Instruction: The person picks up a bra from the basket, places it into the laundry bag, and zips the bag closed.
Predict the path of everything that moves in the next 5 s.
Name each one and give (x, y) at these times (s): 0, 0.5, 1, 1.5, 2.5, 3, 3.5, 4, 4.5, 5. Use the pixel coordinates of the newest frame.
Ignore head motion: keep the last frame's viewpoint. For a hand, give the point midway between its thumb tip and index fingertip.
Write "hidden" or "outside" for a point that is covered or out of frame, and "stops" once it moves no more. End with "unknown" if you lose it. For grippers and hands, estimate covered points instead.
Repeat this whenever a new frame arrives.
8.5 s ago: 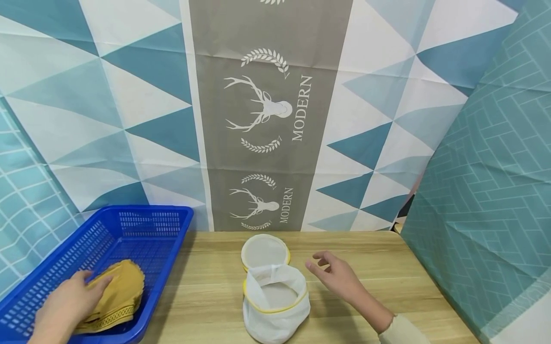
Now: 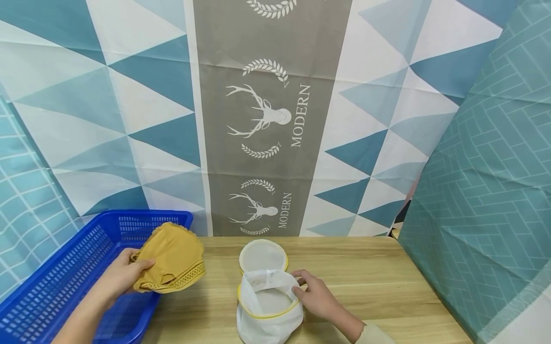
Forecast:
mustard yellow bra: (170, 259) (180, 257) (187, 259) (196, 261) (213, 263) (223, 263) (230, 263) (241, 265) (251, 267) (258, 270)
white mesh laundry bag with yellow trim: (269, 303) (269, 302) (269, 303) (269, 302) (269, 303) (270, 302) (269, 303) (270, 305) (270, 310) (269, 315)
left hand: (141, 258) (150, 258) (159, 259) (167, 260) (185, 260) (194, 262) (202, 261) (213, 258) (224, 259) (232, 260)

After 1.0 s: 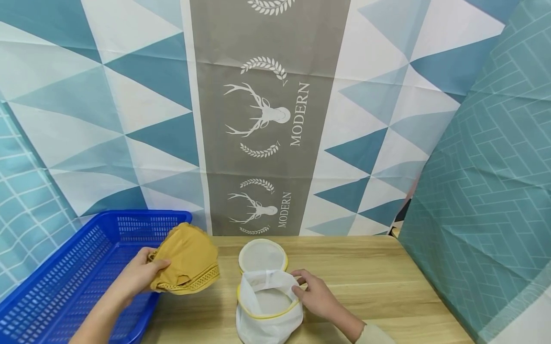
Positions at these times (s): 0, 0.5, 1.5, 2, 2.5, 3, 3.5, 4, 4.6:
mustard yellow bra: (186, 260) (195, 261) (212, 263) (222, 264) (230, 264) (240, 265) (250, 267) (258, 270) (264, 276)
white mesh laundry bag with yellow trim: (269, 303) (269, 302) (269, 303) (269, 303) (268, 303) (269, 306) (269, 311) (268, 315) (268, 322)
left hand: (157, 259) (166, 260) (183, 261) (193, 262) (201, 261) (212, 259) (222, 259) (231, 261) (240, 264)

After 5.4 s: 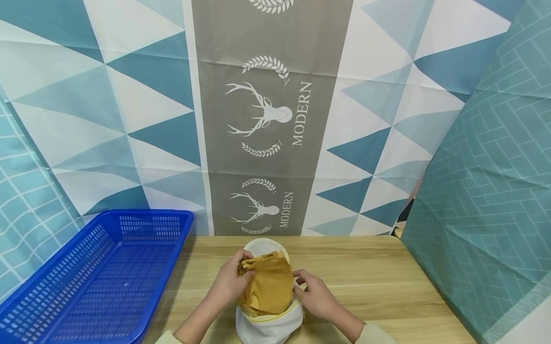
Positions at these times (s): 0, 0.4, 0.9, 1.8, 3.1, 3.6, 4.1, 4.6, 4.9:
mustard yellow bra: (266, 285) (269, 288) (270, 291) (272, 297) (272, 298) (273, 293) (260, 291) stops
left hand: (249, 270) (253, 272) (256, 276) (258, 281) (262, 286) (260, 284) (246, 265) (223, 278) (227, 280)

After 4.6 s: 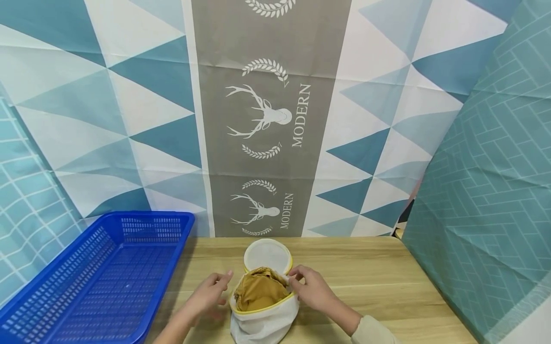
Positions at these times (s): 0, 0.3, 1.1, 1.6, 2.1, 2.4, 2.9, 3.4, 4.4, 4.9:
left hand: (224, 278) (228, 281) (237, 281) (243, 281) (250, 287) (252, 292) (250, 290) (248, 297) (238, 296) (240, 289)
right hand: (283, 281) (281, 280) (273, 281) (272, 289) (272, 279) (270, 279) (268, 293) (266, 294) (262, 299) (263, 300)

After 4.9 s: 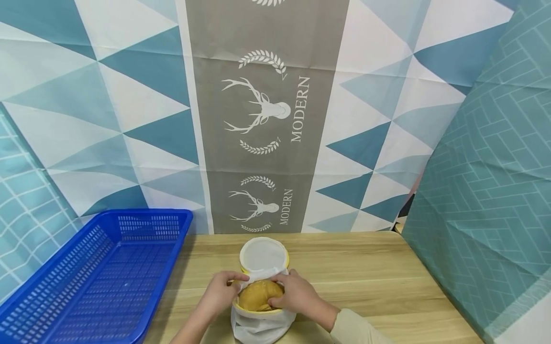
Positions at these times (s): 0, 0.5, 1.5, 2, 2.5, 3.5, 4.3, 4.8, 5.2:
mustard yellow bra: (259, 296) (269, 296) (274, 293) (264, 301) (260, 302) (266, 282) stops
white mesh laundry bag with yellow trim: (263, 317) (266, 318) (271, 312) (267, 319) (263, 319) (264, 303) (265, 296) stops
left hand: (240, 287) (261, 292) (261, 300) (262, 299) (242, 289) (241, 272) (234, 259) (240, 259) (243, 259)
right hand: (263, 297) (270, 287) (280, 280) (265, 289) (261, 297) (268, 283) (287, 257) stops

